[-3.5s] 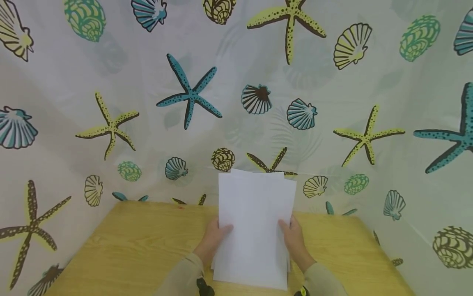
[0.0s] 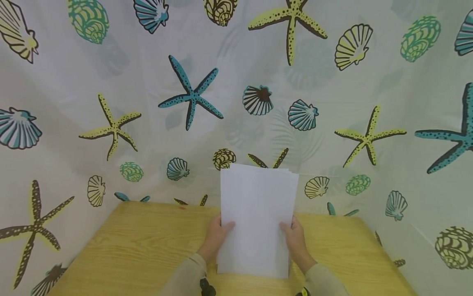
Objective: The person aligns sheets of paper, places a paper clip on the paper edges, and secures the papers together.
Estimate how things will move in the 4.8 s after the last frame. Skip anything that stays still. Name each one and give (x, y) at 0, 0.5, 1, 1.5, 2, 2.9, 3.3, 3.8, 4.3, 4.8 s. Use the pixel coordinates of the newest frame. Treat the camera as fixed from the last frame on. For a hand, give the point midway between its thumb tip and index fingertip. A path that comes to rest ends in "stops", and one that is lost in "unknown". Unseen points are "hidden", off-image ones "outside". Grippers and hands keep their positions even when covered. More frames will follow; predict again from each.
stack of white paper sheets: (256, 220) (256, 218) (256, 214) stops

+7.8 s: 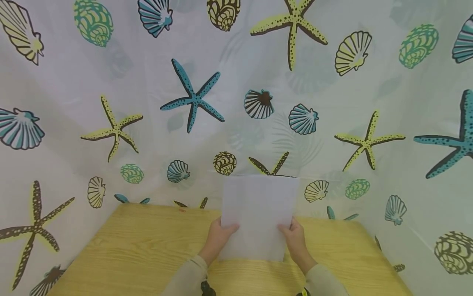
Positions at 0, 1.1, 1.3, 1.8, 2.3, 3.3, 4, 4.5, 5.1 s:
stack of white paper sheets: (256, 218) (256, 217) (255, 216) (255, 215) (256, 216) (256, 215) (253, 224) (250, 229) (249, 237)
left hand: (237, 217) (235, 216) (232, 214) (231, 212) (234, 213) (234, 215) (231, 218) (229, 221) (228, 224)
right hand: (278, 217) (278, 217) (278, 216) (278, 216) (276, 219) (276, 220) (275, 222) (273, 224) (271, 228)

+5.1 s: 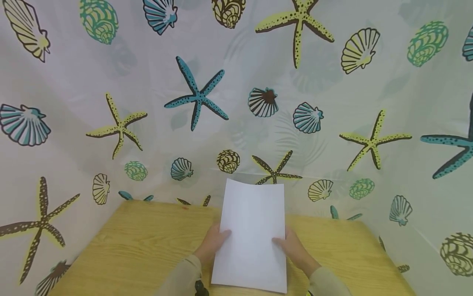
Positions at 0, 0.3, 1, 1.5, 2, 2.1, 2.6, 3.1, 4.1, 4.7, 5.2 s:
left hand: (231, 222) (230, 223) (226, 223) (223, 224) (220, 225) (219, 225) (211, 226) (202, 226) (198, 228) (194, 223) (192, 220)

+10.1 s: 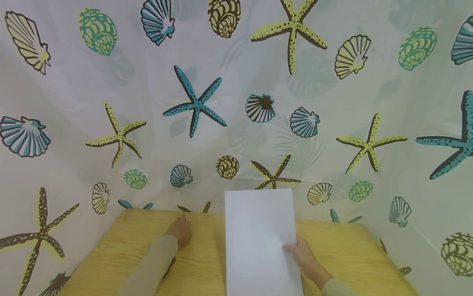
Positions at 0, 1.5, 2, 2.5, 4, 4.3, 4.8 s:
left hand: (193, 224) (195, 231) (196, 231) (198, 232) (199, 234) (201, 236) (204, 239)

